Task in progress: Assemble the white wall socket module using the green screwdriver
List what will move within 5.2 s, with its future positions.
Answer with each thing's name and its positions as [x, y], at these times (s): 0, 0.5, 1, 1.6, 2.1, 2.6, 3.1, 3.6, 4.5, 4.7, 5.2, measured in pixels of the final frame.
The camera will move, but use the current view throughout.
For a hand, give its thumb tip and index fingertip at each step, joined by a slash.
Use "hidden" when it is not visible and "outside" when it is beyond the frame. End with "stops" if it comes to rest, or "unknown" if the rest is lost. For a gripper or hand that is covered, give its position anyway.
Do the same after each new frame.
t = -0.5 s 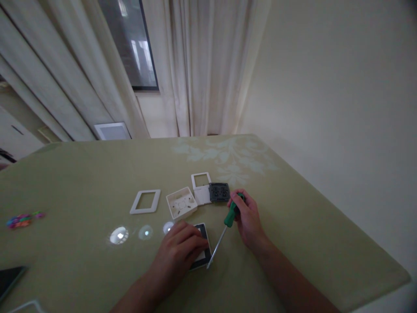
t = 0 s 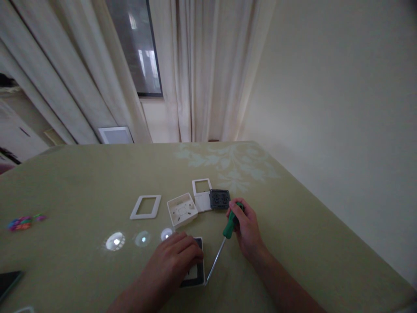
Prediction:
green-handled screwdriver: [225, 238] [226, 239] [226, 241] [226, 240] [226, 240] [222, 229] [195, 219] [195, 218] [191, 210] [190, 214] [196, 220]
white wall socket module with back box: [190, 263] [193, 262] [193, 263] [193, 262] [193, 263] [189, 254] stops
left hand: [202, 253]/[201, 261] [201, 255]/[204, 260] [203, 255]/[203, 258] [202, 255]/[205, 260] [204, 257]/[204, 258] [193, 279]/[201, 232] [191, 273]/[198, 228] [192, 273]/[198, 229] [192, 275]/[199, 234] [193, 273]/[198, 235] [194, 271]/[199, 238]
right hand: [229, 201]/[231, 207] [229, 202]/[231, 209] [228, 203]/[231, 209] [228, 203]/[230, 209] [227, 203]/[230, 209] [222, 194]/[224, 201] [189, 190]/[192, 198] [189, 188]/[192, 197] [179, 213]/[177, 205] [176, 221]/[174, 205] [178, 228]/[177, 210]

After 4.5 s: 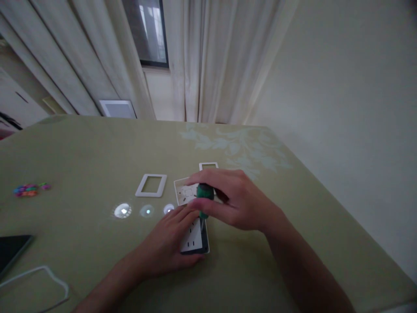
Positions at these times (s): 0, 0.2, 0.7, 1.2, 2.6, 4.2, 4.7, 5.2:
green-handled screwdriver: [205, 197] [204, 201] [210, 208] [209, 221] [214, 207] [218, 225] [257, 224] hidden
white wall socket module with back box: [194, 236] [193, 236] [194, 236] hidden [194, 233] [163, 204] [180, 221] [178, 211]
right hand: [191, 198]/[188, 189] [189, 208]/[184, 188] [190, 215]/[188, 194] [197, 232]/[181, 205] [198, 214]/[197, 198] [194, 199]/[207, 205] [180, 247]/[173, 193] [188, 225]/[172, 187]

